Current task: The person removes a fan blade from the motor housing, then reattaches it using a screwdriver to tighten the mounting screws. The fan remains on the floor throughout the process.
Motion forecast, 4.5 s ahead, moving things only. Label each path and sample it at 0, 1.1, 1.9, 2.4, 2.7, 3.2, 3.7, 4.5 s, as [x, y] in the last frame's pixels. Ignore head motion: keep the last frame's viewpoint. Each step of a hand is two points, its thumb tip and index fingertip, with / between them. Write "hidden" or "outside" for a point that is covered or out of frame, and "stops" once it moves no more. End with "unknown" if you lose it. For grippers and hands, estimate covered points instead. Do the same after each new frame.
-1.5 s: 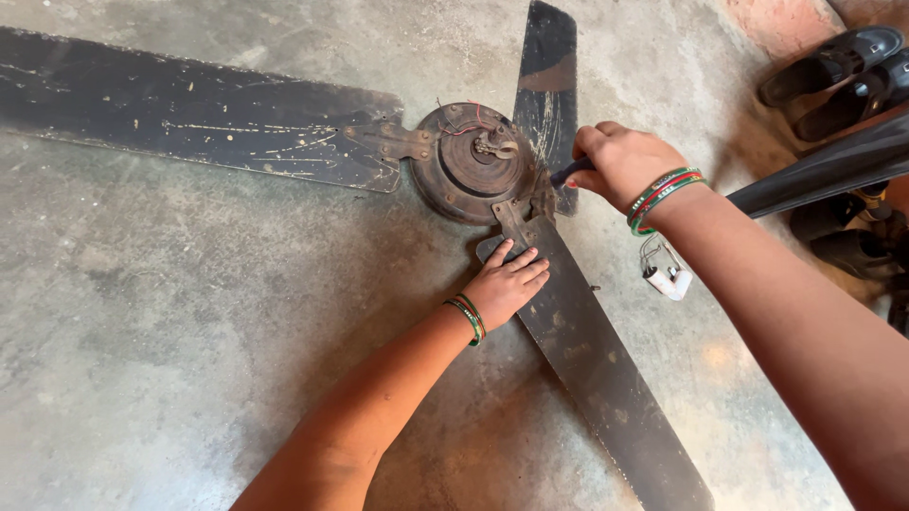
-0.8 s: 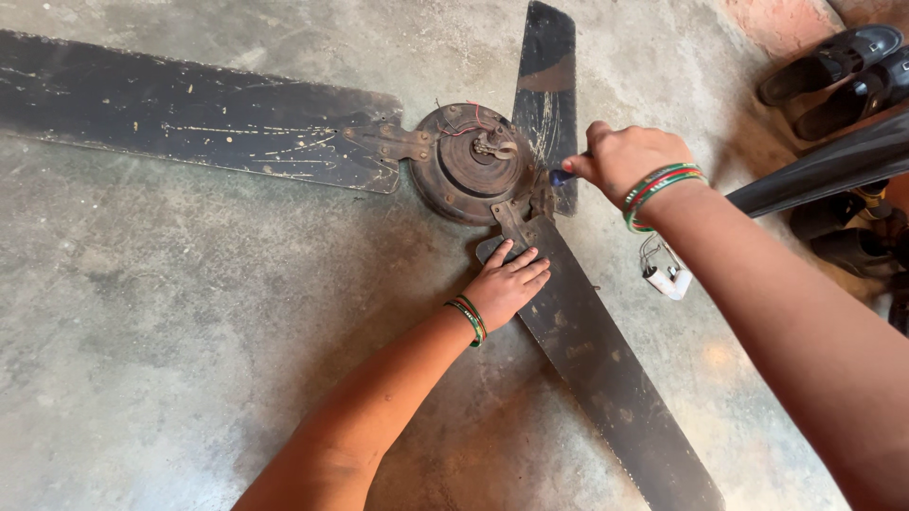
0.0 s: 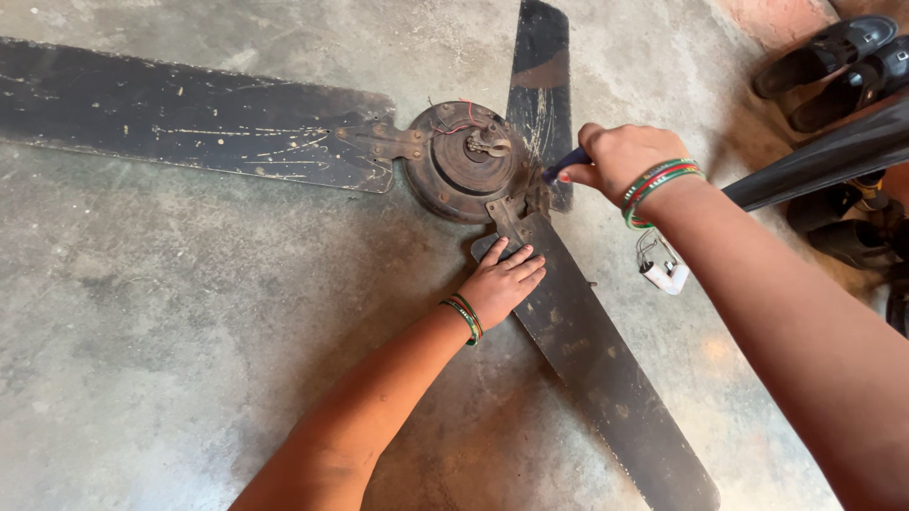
blue-handled screwdriver: [558, 170] [567, 190] [565, 185] [565, 186] [561, 190] [554, 176] [557, 181] [557, 184]
right hand: [561, 176]/[597, 159] [577, 202]/[588, 170] [581, 199]/[579, 174] [571, 199]/[575, 165] [566, 182]/[589, 184] [557, 182]/[588, 166] [563, 185]/[583, 160] [557, 168]/[584, 175]

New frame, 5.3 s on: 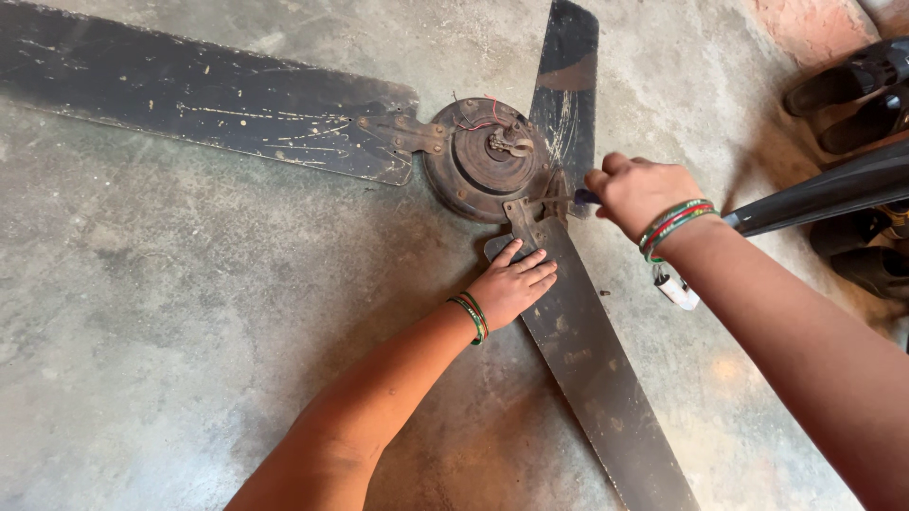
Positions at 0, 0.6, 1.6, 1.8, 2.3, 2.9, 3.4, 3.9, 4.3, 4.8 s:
blue-handled screwdriver: [582, 197] [580, 206] [567, 201] [556, 201] [552, 192] [563, 200] [561, 193] [557, 200] [553, 201] [562, 191]
dark metal fan blade: [594, 369] [595, 364] [599, 360] [600, 354] [597, 357] [581, 356] [573, 337] [573, 347] [579, 354] [568, 340]
left hand: [532, 292]/[551, 275] [531, 291]/[553, 273] [532, 290]/[554, 271] [534, 290]/[552, 272] [530, 292]/[551, 270] [482, 293]/[501, 228] [512, 290]/[499, 207] [511, 293]/[498, 209] [515, 296]/[503, 217] [511, 292]/[497, 233]
right hand: [597, 216]/[597, 187] [585, 205]/[599, 214] [592, 209]/[594, 199] [586, 209]/[586, 207] [561, 194]/[576, 187] [588, 201]/[591, 198] [576, 200]/[587, 198] [568, 210]/[575, 202] [569, 208]/[581, 199] [587, 201]/[594, 202]

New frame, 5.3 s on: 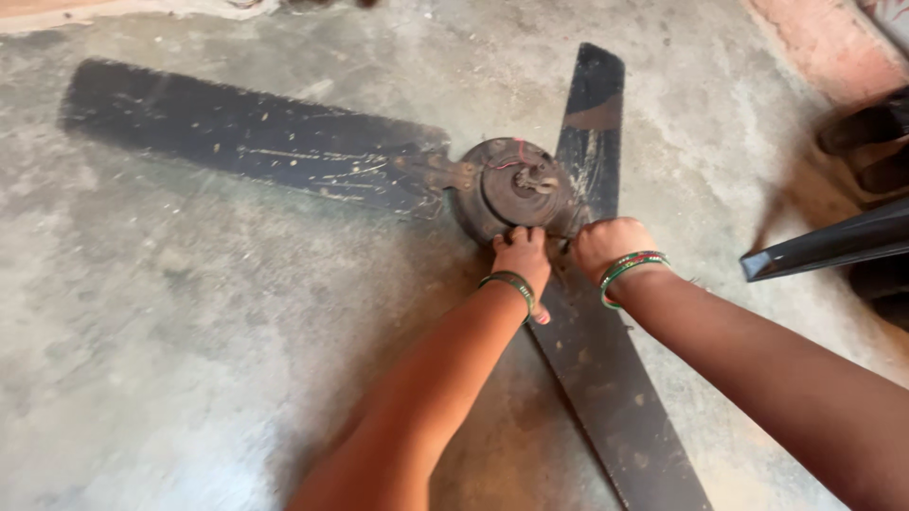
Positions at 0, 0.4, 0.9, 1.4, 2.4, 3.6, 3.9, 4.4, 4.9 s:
blue-handled screwdriver: [570, 238] [573, 239] [605, 233] [606, 235] [609, 246] [617, 237] [615, 237] [606, 231] [597, 225]
dark metal fan blade: [612, 390] [606, 383] [587, 359] [600, 373] [588, 367] [613, 378] [613, 376] [613, 372] [609, 363]
right hand: [588, 253]/[598, 254] [590, 248]/[595, 255] [600, 251]/[623, 243] [606, 260]/[630, 247] [601, 269]/[637, 262] [615, 247]/[633, 247] [614, 247]/[627, 246] [632, 234]/[613, 222] [611, 226]/[616, 227]

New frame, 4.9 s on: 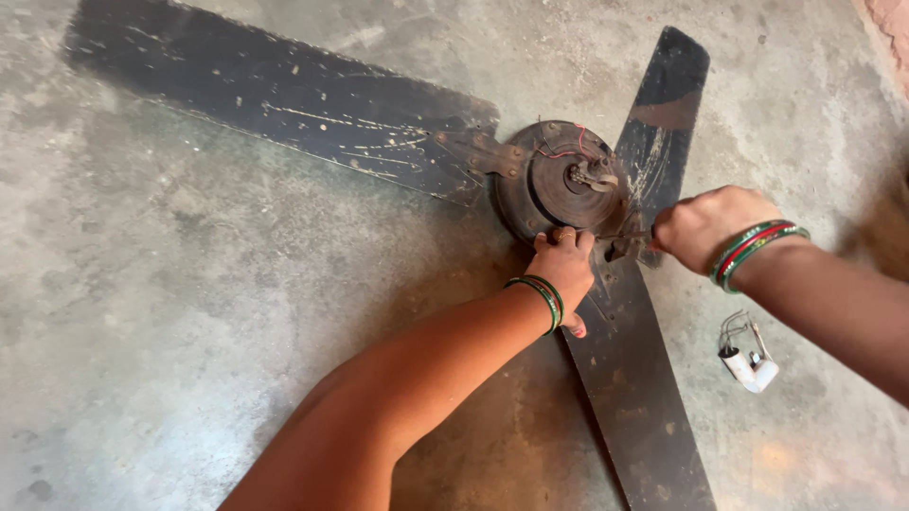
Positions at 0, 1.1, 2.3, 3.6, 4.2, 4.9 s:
blue-handled screwdriver: [652, 237] [657, 254] [703, 322] [718, 450] stops
dark metal fan blade: [635, 389] [638, 413] [654, 421] [739, 351] [744, 354] [738, 348]
left hand: [575, 337]/[563, 277] [574, 338]/[563, 279] [576, 338]/[565, 261] [686, 320]/[733, 286] [638, 328]/[666, 322] [615, 382]/[618, 381]
right hand: [671, 242]/[676, 244] [675, 268]/[682, 268] [696, 329]/[711, 346] [658, 431]/[668, 402] [638, 401]/[636, 378] [634, 398]/[645, 391]

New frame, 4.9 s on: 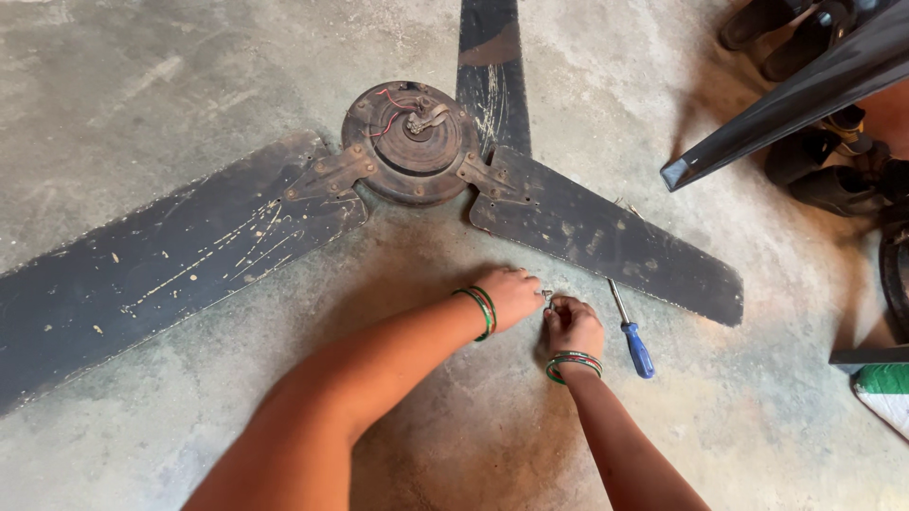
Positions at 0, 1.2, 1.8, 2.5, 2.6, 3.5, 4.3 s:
rusty fan motor with attached blade: [411, 143] [411, 143] [411, 143] [411, 143] [411, 143] [418, 130] [422, 128]
dark metal fan blade: [611, 240] [611, 240] [611, 240] [611, 240] [611, 240] [625, 235] [624, 221]
small mounting screw: [547, 294] [547, 294] [547, 294] [552, 257] [545, 247] [470, 153] hidden
left hand: [526, 305]/[530, 303] [515, 282]/[515, 285] [518, 284]/[517, 281] [500, 264]/[502, 266] [483, 264]/[489, 263] [459, 201]/[462, 170] [462, 196]/[464, 162]
right hand: [550, 312]/[557, 301] [547, 320]/[549, 313] [553, 299]/[550, 294] [549, 284]/[544, 267] [549, 286]/[539, 275] [497, 162]/[494, 157] [479, 156]/[477, 152]

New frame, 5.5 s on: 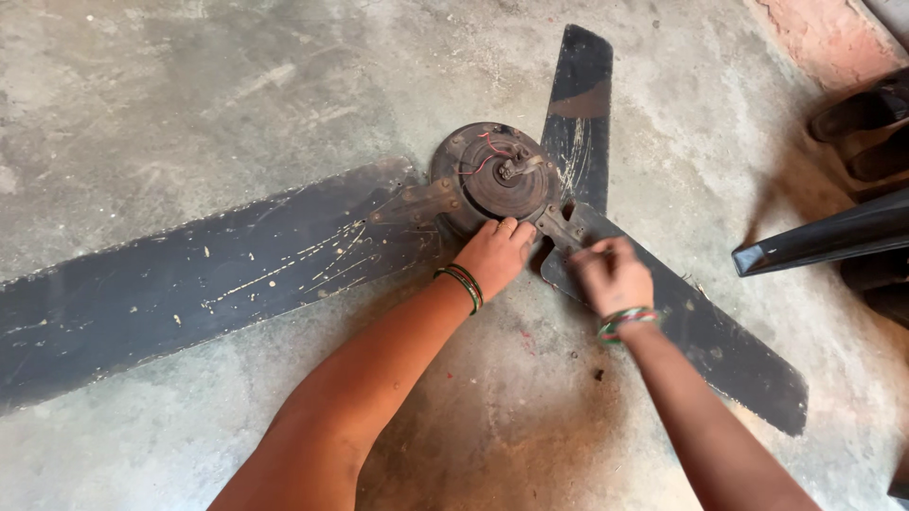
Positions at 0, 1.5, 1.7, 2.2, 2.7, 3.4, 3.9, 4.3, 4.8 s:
dark metal fan blade: [679, 319] [689, 300] [684, 310] [683, 312] [682, 318] [685, 317] [691, 320] [689, 317] [680, 312]
right hand: [585, 258]/[598, 241] [585, 280]/[565, 239] [581, 282]/[565, 240] [578, 283]/[563, 240] [572, 285]/[560, 243] [555, 226]/[554, 215] [550, 222]/[546, 215] [546, 223]/[543, 214] [541, 221]/[540, 216]

